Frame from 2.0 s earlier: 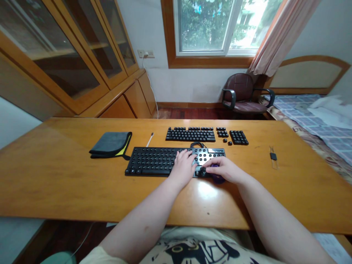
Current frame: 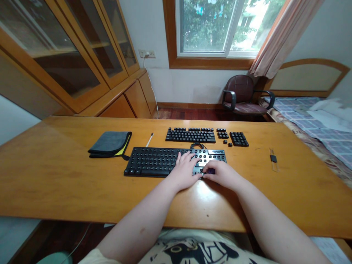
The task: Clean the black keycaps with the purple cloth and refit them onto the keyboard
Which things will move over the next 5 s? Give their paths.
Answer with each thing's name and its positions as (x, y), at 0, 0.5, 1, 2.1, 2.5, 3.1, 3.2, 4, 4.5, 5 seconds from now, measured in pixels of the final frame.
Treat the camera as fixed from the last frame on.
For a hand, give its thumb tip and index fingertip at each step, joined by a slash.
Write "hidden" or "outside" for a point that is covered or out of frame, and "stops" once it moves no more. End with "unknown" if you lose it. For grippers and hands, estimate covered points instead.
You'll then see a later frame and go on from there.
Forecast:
purple cloth: (211, 172) (211, 172) (212, 172) (224, 167) hidden hidden hidden (214, 167) (214, 159) (211, 167)
small black keycap: (230, 144) (230, 144) (230, 144) (230, 144) (230, 145) (226, 144) (220, 147) (202, 160) (200, 162) (204, 165)
left hand: (202, 175)/(202, 161) (201, 176)/(201, 174) (202, 176)/(200, 175) (202, 170)/(202, 170) (200, 169)/(202, 168) (200, 166)/(203, 165) (200, 165)/(203, 160) (202, 166)/(203, 160) (201, 165)/(201, 159) (205, 170)/(206, 164)
right hand: (205, 176)/(204, 174) (204, 176)/(204, 175) (204, 175)/(204, 176) (215, 154)/(215, 155) (229, 147)/(230, 141) (226, 146)/(225, 142) (221, 150)/(218, 145) (207, 166)/(203, 158) (213, 156)/(213, 155) (214, 157)/(216, 155)

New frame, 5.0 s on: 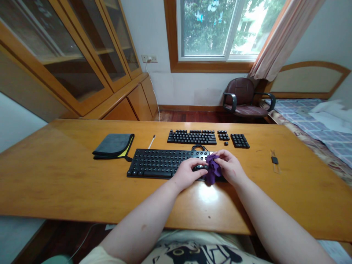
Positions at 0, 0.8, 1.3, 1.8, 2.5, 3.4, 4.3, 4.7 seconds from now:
purple cloth: (212, 169) (212, 170) (205, 172) (206, 175) (207, 175) (205, 174) (207, 173) (211, 170)
left hand: (206, 171)/(208, 165) (203, 168)/(204, 161) (203, 167)/(203, 161) (205, 170)/(203, 167) (207, 170)/(200, 162) (204, 165)/(203, 160) (205, 167)/(205, 159) (203, 165)/(202, 159)
right hand: (215, 158)/(217, 157) (215, 157)/(224, 163) (208, 166)/(208, 160) (206, 171)/(206, 166) (207, 165)/(207, 166) (205, 168)/(205, 163) (208, 163)/(207, 163) (215, 159)/(213, 157)

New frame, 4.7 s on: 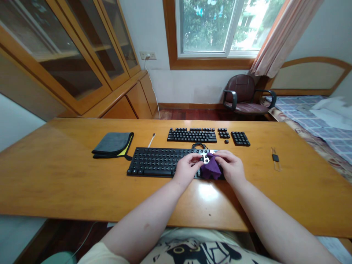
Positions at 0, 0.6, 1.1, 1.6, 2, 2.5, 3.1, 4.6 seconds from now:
purple cloth: (211, 168) (207, 171) (207, 173) (212, 170) (217, 170) (217, 169) (224, 168) (215, 171)
small black keycap: (201, 159) (201, 163) (202, 163) (204, 162) (202, 161) (206, 163) (211, 164) (209, 173)
left hand: (203, 163)/(203, 157) (201, 166)/(204, 160) (201, 167)/(206, 163) (204, 166)/(203, 160) (205, 166)/(198, 159) (204, 166)/(204, 162) (202, 165)/(206, 163) (210, 179)/(209, 174)
right hand: (215, 157)/(213, 155) (205, 165)/(203, 160) (204, 164)/(204, 161) (214, 156)/(214, 156) (210, 166)/(207, 161) (209, 164)/(207, 161) (215, 164)/(213, 159) (209, 177)/(210, 174)

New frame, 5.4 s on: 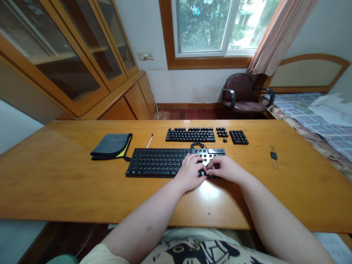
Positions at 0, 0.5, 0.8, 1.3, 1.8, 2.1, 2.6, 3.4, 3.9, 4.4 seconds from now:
purple cloth: (217, 167) hidden hidden hidden (224, 161) (217, 166) (218, 162) (209, 169) (211, 163) (210, 168)
wide black keycap: (237, 142) (237, 142) (237, 143) (235, 145) (211, 153) (205, 161) (204, 158) (206, 166) (203, 163) (203, 164)
left hand: (206, 177)/(206, 172) (206, 178)/(207, 171) (206, 174)/(207, 169) (205, 172)/(206, 167) (202, 164)/(203, 153) (203, 165)/(204, 158) (200, 161)/(202, 156) (204, 165)/(205, 160) (202, 162)/(202, 159) (203, 165)/(206, 160)
right hand: (207, 171)/(209, 170) (237, 144)/(240, 137) (236, 146)/(238, 139) (234, 146)/(235, 145) (214, 155)/(214, 152) (208, 163)/(206, 161) (220, 158)/(214, 152) (210, 158)/(207, 153) (212, 157)/(217, 157) (211, 162)/(209, 158)

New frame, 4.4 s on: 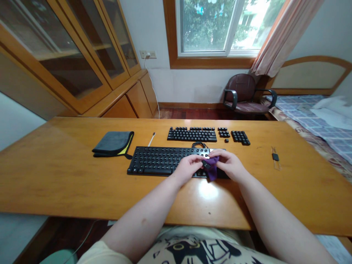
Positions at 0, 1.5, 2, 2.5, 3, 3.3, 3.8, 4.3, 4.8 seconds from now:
purple cloth: (212, 167) (206, 170) (206, 169) (207, 167) (208, 162) (207, 165) stops
left hand: (204, 165)/(207, 160) (204, 162)/(200, 156) (204, 162)/(200, 158) (205, 162)/(203, 153) (202, 162)/(204, 156) (203, 162)/(201, 156) (204, 163)/(200, 160) (202, 161)/(200, 157) (204, 163)/(200, 156)
right hand: (213, 162)/(211, 158) (208, 167)/(204, 155) (209, 165)/(205, 159) (210, 161)/(205, 160) (212, 158)/(208, 152) (208, 165)/(204, 155) (207, 166)/(204, 158) (209, 161)/(207, 159) (209, 162)/(207, 158)

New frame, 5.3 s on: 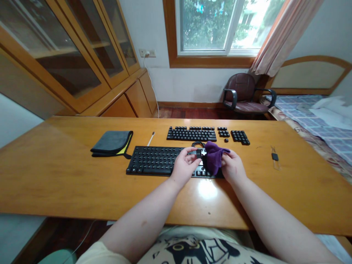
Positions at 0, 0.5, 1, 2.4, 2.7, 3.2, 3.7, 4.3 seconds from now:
purple cloth: (215, 158) (208, 167) (209, 170) (226, 167) (221, 165) (235, 173) (238, 178) (239, 181)
wide black keycap: (198, 154) (203, 161) (205, 162) (204, 158) (208, 163) (216, 166) (216, 172) (216, 169)
left hand: (201, 160)/(196, 150) (203, 168)/(208, 159) (202, 168)/(209, 160) (204, 165)/(205, 152) (204, 165)/(209, 159) (208, 173)/(213, 166) (208, 172)/(212, 168) (211, 180)/(216, 175)
right hand: (219, 152)/(216, 153) (205, 170)/(207, 158) (205, 165)/(205, 162) (232, 150)/(232, 165) (214, 167)/(210, 161) (220, 168)/(218, 166) (220, 173)/(218, 172) (218, 176)/(219, 173)

